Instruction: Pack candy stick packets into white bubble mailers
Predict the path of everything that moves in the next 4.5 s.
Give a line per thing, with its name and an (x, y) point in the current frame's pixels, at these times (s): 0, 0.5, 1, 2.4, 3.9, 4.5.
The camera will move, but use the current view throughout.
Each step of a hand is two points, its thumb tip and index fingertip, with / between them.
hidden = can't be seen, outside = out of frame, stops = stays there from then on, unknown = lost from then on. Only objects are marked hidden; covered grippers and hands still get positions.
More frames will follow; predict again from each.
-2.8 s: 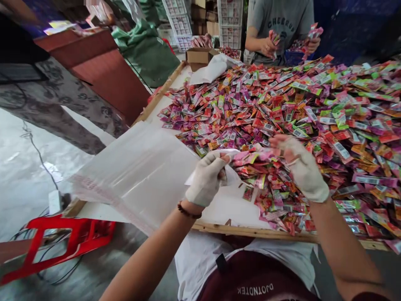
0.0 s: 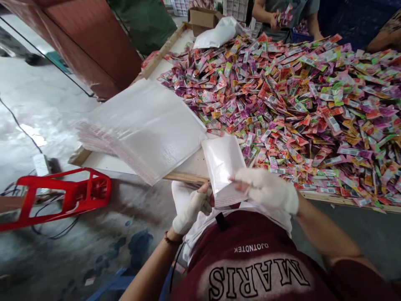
white bubble mailer: (224, 169) (227, 168) (225, 171) (223, 163) (236, 39) (236, 39)
left hand: (210, 188)/(214, 202) (211, 195)/(210, 204) (202, 194)/(202, 202) (230, 201)/(234, 177) (226, 155)/(220, 153) (231, 147)/(228, 142)
right hand: (231, 188)/(222, 181) (224, 187)/(218, 178) (279, 215)/(278, 217) (232, 173)/(234, 176) (258, 141)/(258, 143) (264, 137)/(266, 132)

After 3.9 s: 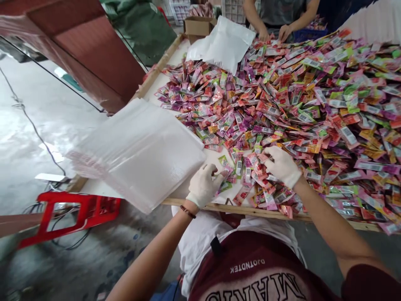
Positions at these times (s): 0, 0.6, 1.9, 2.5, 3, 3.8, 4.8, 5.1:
bunch of candy stick packets: hidden (228, 159) (259, 174) (247, 173) (239, 161) (252, 148) (232, 138) (217, 136)
left hand: (225, 176)/(218, 172) (230, 166)/(227, 160) (248, 174)/(257, 170) (244, 175)/(253, 169) (241, 165)/(247, 158) (247, 148)/(250, 142) (232, 144)/(229, 142) (223, 141)/(221, 137)
right hand: (260, 159)/(260, 159) (267, 153)/(269, 146) (278, 160)/(275, 151) (277, 146)/(276, 140) (272, 145)/(273, 136) (271, 139)/(274, 139) (270, 147)/(266, 142) (270, 146)/(267, 142)

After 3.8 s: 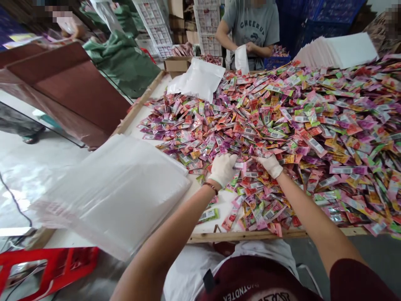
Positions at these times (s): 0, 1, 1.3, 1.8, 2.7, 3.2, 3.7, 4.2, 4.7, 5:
bunch of candy stick packets: (237, 167) (216, 160) (200, 161) (236, 184) (224, 192) (225, 202) (257, 224) (241, 187) (240, 192) (233, 193)
left hand: (231, 168)/(234, 162) (216, 166)/(214, 164) (207, 165)/(205, 162) (247, 192)/(247, 182) (227, 199)/(228, 191) (223, 204)/(226, 197) (252, 215)/(260, 213) (240, 193)/(241, 185) (238, 195)/(239, 188) (234, 194)/(234, 187)
right hand: (252, 156)/(255, 155) (254, 163)/(250, 159) (253, 163)/(250, 159) (251, 177)/(248, 172) (276, 172)/(280, 167) (278, 200)/(270, 192) (286, 198)/(284, 187) (284, 219)/(270, 209) (286, 199)/(278, 186) (291, 200)/(280, 186)

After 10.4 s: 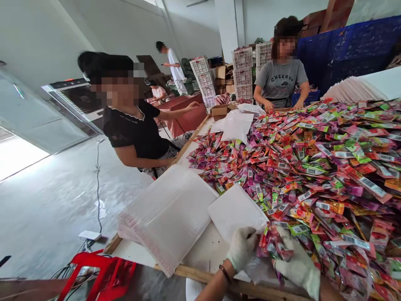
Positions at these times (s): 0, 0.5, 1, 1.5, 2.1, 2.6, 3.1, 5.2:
white bubble mailer: (237, 217) (228, 226) (232, 223) (230, 219) (228, 228) (267, 227) (275, 222) (253, 267)
bunch of candy stick packets: (271, 242) (266, 243) (268, 248) (266, 240) (268, 239) (279, 215) (267, 195) hidden
left hand: (258, 236)/(256, 248) (254, 237)/(259, 244) (258, 239)/(260, 236) (261, 248)/(265, 241) (259, 229)/(263, 233) (259, 212)/(256, 212) (252, 200)/(244, 194) outside
right hand: (275, 259)/(267, 233) (272, 257)/(264, 243) (265, 261)/(260, 234) (265, 250)/(261, 240) (266, 242)/(263, 238) (291, 218)/(286, 220) (289, 193)/(297, 200) unknown

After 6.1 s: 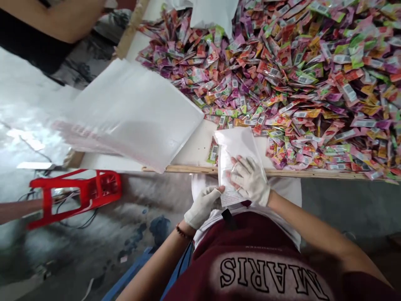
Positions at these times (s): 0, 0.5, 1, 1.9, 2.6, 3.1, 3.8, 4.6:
white bubble mailer: (239, 163) (240, 162) (236, 162) (237, 160) (231, 153) outside (163, 14) (163, 14)
thin adhesive backing strip: (237, 201) (241, 196) (280, 203) hidden hidden hidden hidden hidden
left hand: (226, 188)/(224, 195) (227, 189)/(225, 194) (227, 189)/(222, 197) (225, 193)/(229, 191) (237, 178)/(237, 161) outside (253, 157)/(254, 136) (244, 136)/(244, 133)
right hand: (232, 187)/(224, 173) (248, 200)/(245, 201) (291, 198)/(290, 200) (267, 184)/(261, 185) (251, 164)/(250, 146) (293, 148)/(290, 139) (277, 156)/(276, 145) (264, 138)/(259, 132)

